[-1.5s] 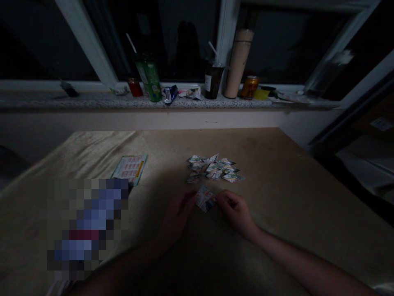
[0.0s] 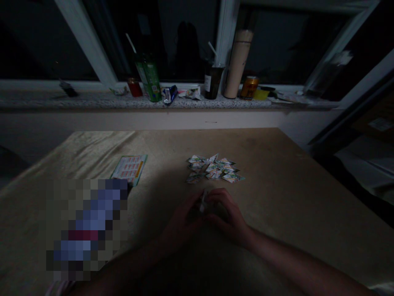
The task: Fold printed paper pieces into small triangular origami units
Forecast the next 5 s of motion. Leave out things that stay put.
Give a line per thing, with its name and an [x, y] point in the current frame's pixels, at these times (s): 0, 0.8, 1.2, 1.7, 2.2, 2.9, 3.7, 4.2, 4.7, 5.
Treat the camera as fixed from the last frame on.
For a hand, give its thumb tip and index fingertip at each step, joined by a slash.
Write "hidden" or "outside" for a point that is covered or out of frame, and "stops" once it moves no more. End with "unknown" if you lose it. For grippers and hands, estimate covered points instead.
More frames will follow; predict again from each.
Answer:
folded printed paper piece: [204, 201] [199, 206] [200, 207] [206, 208] [206, 208] [205, 209] [211, 208] [214, 208] [215, 204] [208, 202]
left hand: [205, 217]/[203, 193] [195, 198]/[198, 199] [201, 203]/[203, 203] [205, 209]/[205, 210] [206, 217]/[207, 216] [207, 216]/[205, 228] [207, 216]/[203, 229] [208, 219]/[204, 233] [206, 212]/[209, 222] [206, 209]/[208, 215]
right hand: [208, 216]/[207, 204] [206, 217]/[200, 210] [206, 220]/[201, 213] [206, 214]/[208, 206] [208, 208]/[211, 217] [207, 207]/[213, 218] [206, 212]/[213, 221] [206, 211]/[215, 222] [209, 205]/[213, 221] [212, 200]/[216, 217]

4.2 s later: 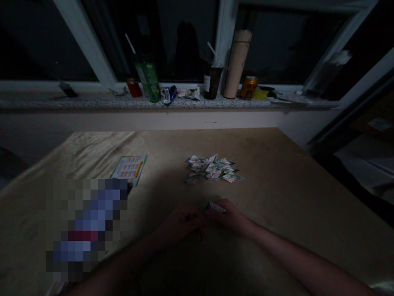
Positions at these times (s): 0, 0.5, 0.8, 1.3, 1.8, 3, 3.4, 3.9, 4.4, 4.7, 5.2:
folded printed paper piece: [214, 208] [215, 204] [208, 202] [203, 201] [201, 204] [205, 205] [208, 202] [211, 201] [205, 196] [207, 200] [208, 205]
left hand: [207, 219]/[204, 233] [206, 212]/[209, 222] [205, 208]/[207, 215] [203, 206]/[201, 216] [205, 210]/[203, 217] [202, 206]/[200, 227] [204, 205]/[203, 219] [203, 204]/[204, 220] [200, 203]/[204, 195] [207, 215]/[212, 195] [207, 213]/[209, 197]
right hand: [205, 211]/[215, 222] [208, 205]/[213, 221] [212, 200]/[215, 217] [211, 203]/[219, 216] [208, 206]/[212, 215] [207, 205]/[209, 220] [208, 199]/[208, 213] [206, 203]/[211, 217] [211, 194]/[219, 207] [208, 202]/[221, 214] [212, 205]/[218, 219]

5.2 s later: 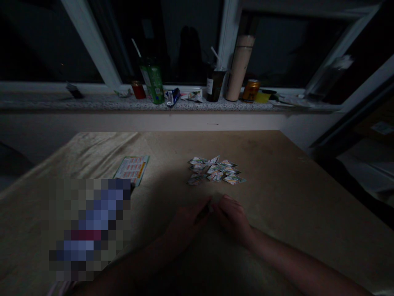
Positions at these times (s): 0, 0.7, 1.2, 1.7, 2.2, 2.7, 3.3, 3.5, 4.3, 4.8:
folded printed paper piece: [210, 206] [207, 202] [206, 204] [205, 202] [201, 202] [202, 200] [206, 208] [207, 208] [207, 216] [211, 220]
left hand: [209, 215]/[211, 198] [207, 212]/[207, 194] [208, 213]/[210, 198] [206, 206]/[210, 212] [198, 203]/[205, 206] [207, 211]/[205, 211] [212, 218]/[211, 226] [212, 217]/[212, 228] [212, 221]/[208, 236] [211, 214]/[210, 237]
right hand: [214, 207]/[220, 221] [209, 210]/[207, 200] [210, 211]/[205, 199] [215, 209]/[207, 197] [211, 211]/[202, 203] [210, 213]/[201, 206] [208, 208]/[210, 219] stops

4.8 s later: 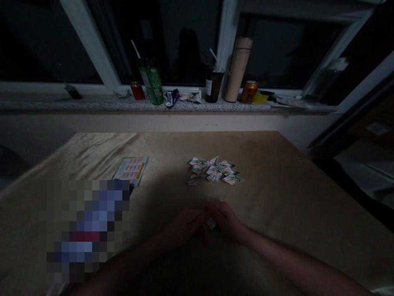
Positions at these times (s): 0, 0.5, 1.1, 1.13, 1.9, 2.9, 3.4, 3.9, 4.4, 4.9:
folded printed paper piece: [210, 220] [208, 206] [204, 204] [203, 203] [204, 205] [205, 213] [206, 217] [207, 215] [205, 205] [206, 205]
left hand: [210, 214]/[209, 237] [202, 205]/[199, 223] [201, 201]/[199, 216] [202, 202]/[199, 216] [211, 216]/[207, 227] [211, 220]/[201, 239] [212, 224]/[206, 241] [210, 222]/[205, 234] [208, 211]/[208, 217] [204, 206]/[207, 204]
right hand: [206, 205]/[209, 223] [203, 214]/[212, 230] [203, 211]/[203, 225] [203, 211]/[202, 225] [207, 206]/[210, 220] [206, 206]/[210, 219] [204, 208]/[210, 221] [204, 204]/[210, 216] [208, 201]/[214, 208] [206, 207]/[210, 214]

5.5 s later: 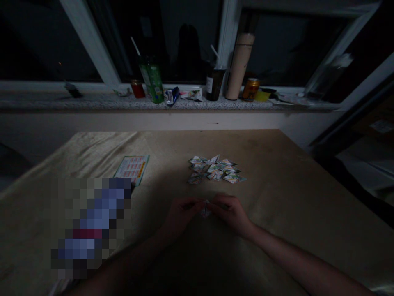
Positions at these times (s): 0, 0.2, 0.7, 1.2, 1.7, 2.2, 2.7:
left hand: [204, 204]/[207, 206] [204, 203]/[206, 204] [202, 204]/[204, 203] [200, 202]/[202, 203] [202, 205]/[202, 212] [205, 205]/[194, 207] [203, 203]/[193, 195]
right hand: [208, 206]/[210, 214] [210, 204]/[210, 212] [210, 203]/[213, 213] [213, 202]/[217, 211] [215, 198]/[220, 207] [214, 199]/[220, 208] [208, 206]/[206, 207]

